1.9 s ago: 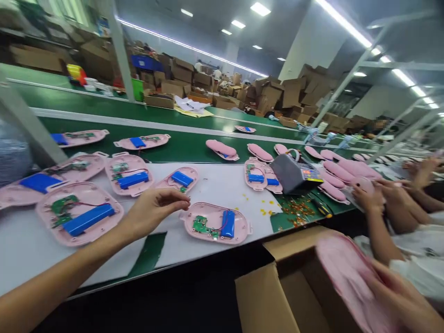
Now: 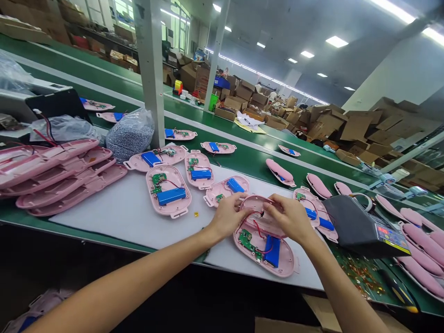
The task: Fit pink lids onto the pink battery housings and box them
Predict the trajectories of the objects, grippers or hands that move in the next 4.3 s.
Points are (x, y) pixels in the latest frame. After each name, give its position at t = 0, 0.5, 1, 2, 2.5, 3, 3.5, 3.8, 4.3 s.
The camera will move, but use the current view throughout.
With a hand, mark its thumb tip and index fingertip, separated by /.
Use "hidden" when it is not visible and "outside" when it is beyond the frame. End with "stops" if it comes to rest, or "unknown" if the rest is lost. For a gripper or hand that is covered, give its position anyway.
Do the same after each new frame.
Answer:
pink lid: (262, 215) (262, 209) (262, 205) (260, 211) (256, 203) (267, 206) (259, 202) (257, 199) (264, 213)
right hand: (265, 205)/(267, 210) (340, 211)/(333, 212) (388, 249)/(388, 249) (265, 198)/(269, 198) (397, 242)/(376, 245) (318, 221)/(313, 219) (253, 211)/(253, 216) (245, 213)/(245, 218) (271, 213)/(281, 205)

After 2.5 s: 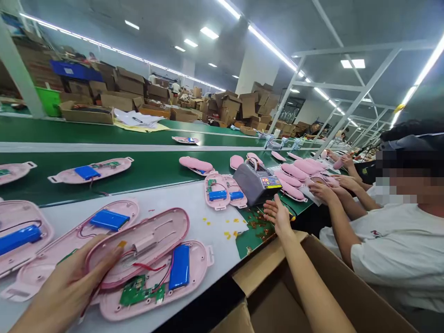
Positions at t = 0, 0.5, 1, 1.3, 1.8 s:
pink lid: (140, 246) (153, 242) (134, 247) (128, 246) (141, 260)
left hand: (125, 243)/(127, 236) (127, 246)/(129, 236) (113, 253)/(118, 241) (98, 259)/(115, 247) (110, 296)/(125, 264)
right hand: (276, 195)/(269, 202) (204, 229)/(201, 228) (122, 271)/(127, 276) (111, 282)/(118, 286) (144, 259)/(162, 234)

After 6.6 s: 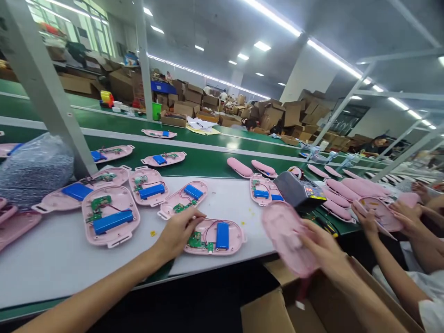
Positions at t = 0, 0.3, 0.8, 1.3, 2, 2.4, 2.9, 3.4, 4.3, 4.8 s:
pink lid: (289, 239) (231, 213) (216, 199) (206, 207) (205, 220) (203, 219) (208, 218) (213, 217) (207, 219) (206, 215)
left hand: (206, 218)/(209, 220) (196, 223)/(200, 224) (203, 223)/(207, 225) (194, 216)/(201, 214) (194, 220)/(200, 219) (197, 219)/(187, 216) unknown
right hand: (284, 226)/(280, 220) (235, 205)/(237, 204) (222, 201)/(227, 197) (221, 202)/(228, 188) (216, 209)/(219, 214) (208, 212)/(209, 212) (290, 192)/(287, 197) (318, 203)/(319, 207) (205, 207)/(208, 205) (323, 197)/(315, 205)

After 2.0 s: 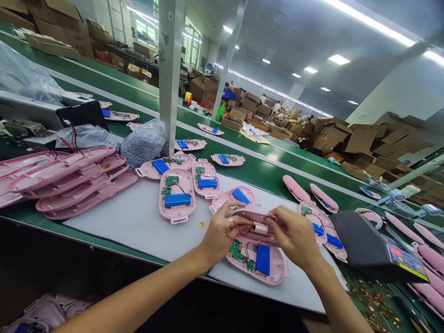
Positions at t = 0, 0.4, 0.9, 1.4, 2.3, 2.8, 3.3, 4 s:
pink lid: (255, 225) (252, 223) (255, 223) (258, 223) (255, 224) (254, 220) (252, 216) (253, 214)
left hand: (245, 220)/(252, 222) (246, 221)/(237, 213) unknown
right hand: (269, 219)/(270, 225) (259, 217)/(259, 218) (370, 235)/(360, 238) (406, 266)/(405, 271) (255, 211)/(258, 209) (416, 261)/(395, 264) (383, 248)/(378, 251) (244, 230)/(244, 235)

